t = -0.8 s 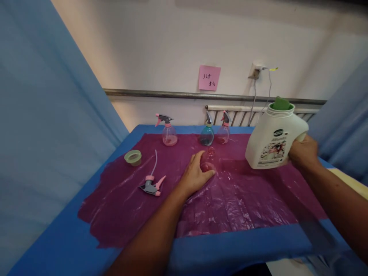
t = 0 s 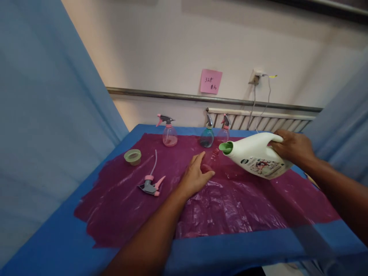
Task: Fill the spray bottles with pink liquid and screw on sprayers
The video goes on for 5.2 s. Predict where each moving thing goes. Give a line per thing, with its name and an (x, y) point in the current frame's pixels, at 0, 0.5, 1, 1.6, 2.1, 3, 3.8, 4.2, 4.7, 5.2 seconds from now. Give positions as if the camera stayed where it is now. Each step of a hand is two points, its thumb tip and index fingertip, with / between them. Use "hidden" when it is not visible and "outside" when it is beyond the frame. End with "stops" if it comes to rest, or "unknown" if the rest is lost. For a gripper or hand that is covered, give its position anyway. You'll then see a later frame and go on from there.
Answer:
white detergent jug with green spout: (260, 156) (263, 152) (266, 149) (268, 147) (269, 145) (269, 143) stops
right hand: (270, 141)/(273, 141) (271, 137)/(277, 136) (272, 134)/(278, 133) (273, 132)/(280, 130) (274, 130)/(281, 129) (277, 127)/(282, 125) (278, 124)/(283, 125) stops

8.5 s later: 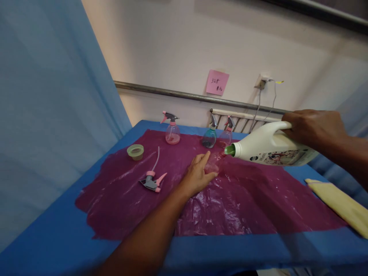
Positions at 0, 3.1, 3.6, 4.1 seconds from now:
white detergent jug with green spout: (274, 145) (263, 158) stops
clear pink spray bottle: (214, 164) (210, 169) (206, 166) (207, 164)
pink and grey sprayer head: (151, 182) (148, 184) (139, 189) (240, 116)
left hand: (215, 174)/(211, 152) (214, 181)/(206, 158) (208, 173)/(202, 154) (213, 170)/(205, 152)
right hand: (283, 127)/(288, 128) (135, 193)/(130, 190) (127, 186)/(133, 182) (247, 110)/(254, 94)

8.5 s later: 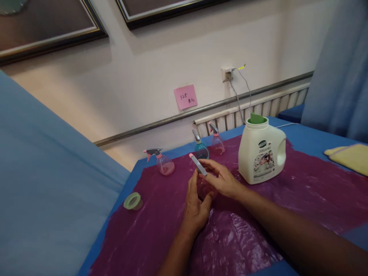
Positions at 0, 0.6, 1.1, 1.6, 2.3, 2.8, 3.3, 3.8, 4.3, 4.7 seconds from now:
clear pink spray bottle: (205, 188) (205, 189) (205, 189) (206, 189) (203, 186) (202, 182) (202, 183) (203, 184) (203, 183) (184, 163)
pink and grey sprayer head: (198, 165) (199, 165) (200, 166) (201, 165) (197, 163) (198, 159) (197, 161) (198, 162) (197, 156) (179, 145)
right hand: (199, 174)/(196, 164) (199, 177)/(203, 171) (202, 177)/(202, 171) (203, 176)/(199, 171) (198, 177)/(196, 172) (197, 174)/(196, 167) (201, 179)/(199, 164) (203, 181)/(201, 167) (194, 169)/(200, 167) (180, 153)/(183, 153)

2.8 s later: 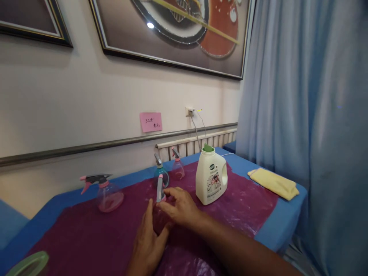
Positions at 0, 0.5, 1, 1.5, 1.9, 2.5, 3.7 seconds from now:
clear pink spray bottle: (161, 219) (161, 220) (162, 221) (162, 218) (141, 198) (143, 195) (143, 195)
pink and grey sprayer head: (160, 189) (160, 191) (160, 192) (159, 186) (138, 175) stops
clear teal spray bottle: (162, 176) (162, 176) (162, 176) (162, 176) (162, 176) (162, 176) (169, 224)
pale green and grey sprayer head: (158, 160) (158, 160) (158, 160) (158, 160) (158, 160) (161, 164) (163, 199)
right hand: (157, 207)/(158, 197) (162, 211)/(162, 193) (164, 213)/(163, 197) (155, 201)/(162, 198) (139, 184)/(142, 184) (155, 168)/(158, 158) (163, 213)/(160, 201)

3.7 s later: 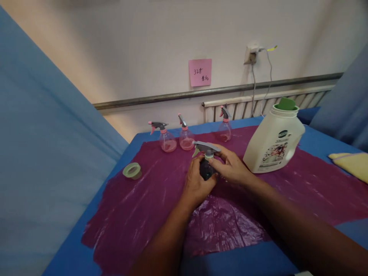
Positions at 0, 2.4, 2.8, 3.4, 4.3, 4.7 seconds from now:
white detergent jug with green spout: (275, 140) (275, 140) (275, 140) (270, 140) (286, 128) (274, 141)
clear teal spray bottle: (207, 169) (216, 165) (213, 165) (202, 162) (209, 161) (209, 162)
pale green and grey sprayer head: (206, 149) hidden (146, 208) stops
left hand: (215, 174)/(206, 157) (219, 178)/(209, 158) (212, 175)/(203, 156) (211, 171)/(197, 153) (213, 172)/(202, 152) (211, 173)/(201, 153)

